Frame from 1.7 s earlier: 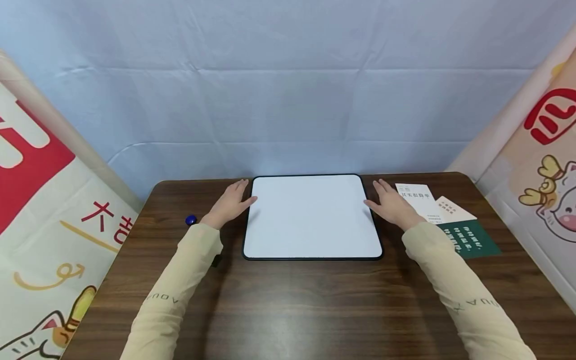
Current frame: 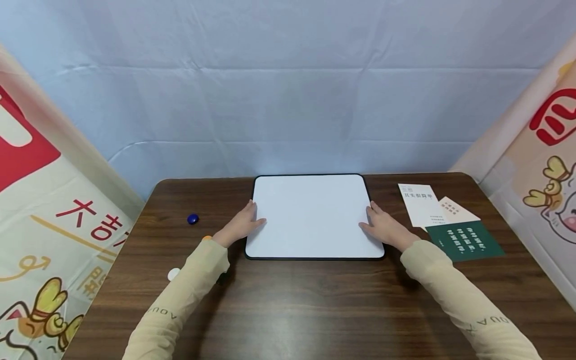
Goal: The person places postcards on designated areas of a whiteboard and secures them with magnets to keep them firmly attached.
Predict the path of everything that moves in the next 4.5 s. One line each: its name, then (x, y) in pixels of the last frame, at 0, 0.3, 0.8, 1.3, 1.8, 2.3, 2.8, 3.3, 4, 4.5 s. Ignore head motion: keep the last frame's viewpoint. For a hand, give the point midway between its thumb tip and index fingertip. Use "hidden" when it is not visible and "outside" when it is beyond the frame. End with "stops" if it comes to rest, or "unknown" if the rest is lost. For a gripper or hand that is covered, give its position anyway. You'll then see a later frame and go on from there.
black-framed whiteboard: (313, 215) (313, 216) (313, 217) (314, 223) (315, 230) (317, 238) (318, 244) (318, 251) (319, 257) (320, 260)

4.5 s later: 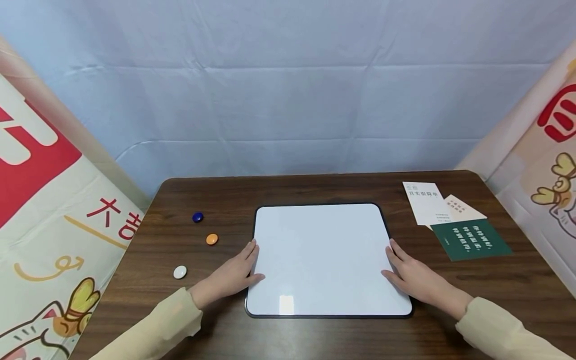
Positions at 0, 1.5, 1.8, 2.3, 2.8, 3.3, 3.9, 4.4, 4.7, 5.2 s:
left hand: (269, 261) (268, 284) unknown
right hand: (391, 262) (424, 225) (433, 218) (441, 210) (444, 208) (443, 214) (443, 216) (446, 216) (447, 216) (448, 210)

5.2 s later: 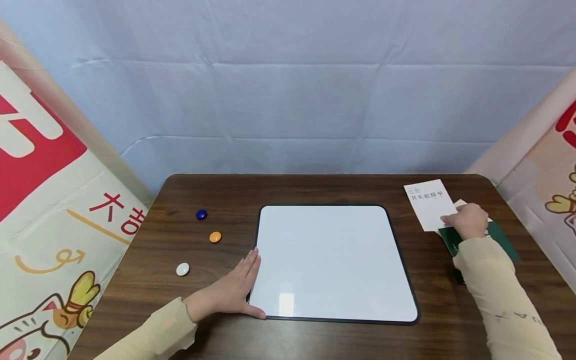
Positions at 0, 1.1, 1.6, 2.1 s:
white postcard with gray text: (431, 205) (424, 194) (411, 196) (397, 197)
right hand: (457, 215) (451, 202) unknown

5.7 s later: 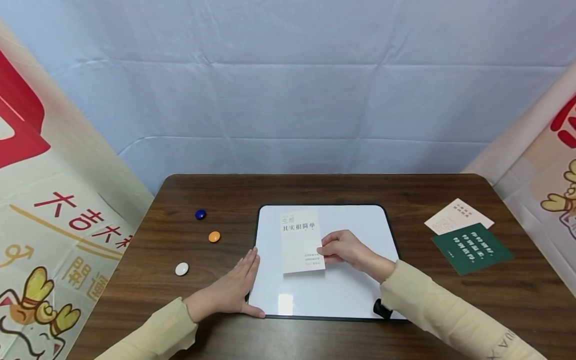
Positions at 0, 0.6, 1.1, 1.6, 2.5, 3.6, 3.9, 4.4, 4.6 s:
white postcard with gray text: (301, 240) (292, 247) (287, 251) (284, 253) (280, 251) stops
right hand: (325, 248) (314, 255) (309, 259) (306, 261) (303, 259) (303, 259) (303, 259) (313, 252) (322, 250)

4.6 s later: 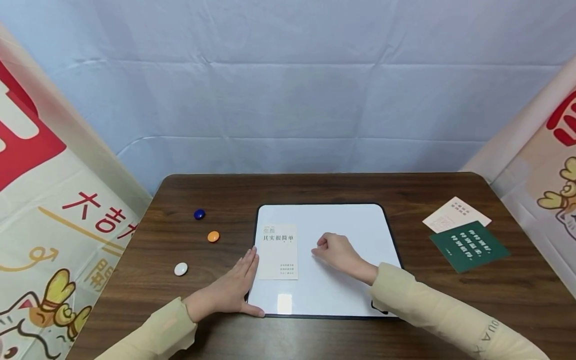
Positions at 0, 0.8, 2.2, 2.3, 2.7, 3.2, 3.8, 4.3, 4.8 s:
right hand: (322, 249) (355, 251) (388, 259) stops

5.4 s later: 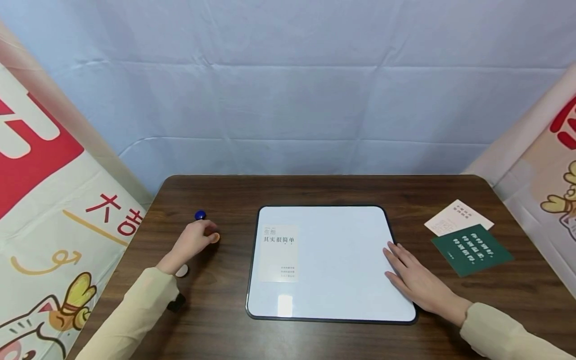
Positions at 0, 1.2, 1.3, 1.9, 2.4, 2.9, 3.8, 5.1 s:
orange round magnet: (214, 238) (215, 238) (216, 239) (223, 240) (231, 238) (241, 234) (259, 226) (276, 225)
left hand: (225, 231) (221, 235) (222, 236) (230, 237) (237, 234) (247, 230) (266, 222) (283, 221)

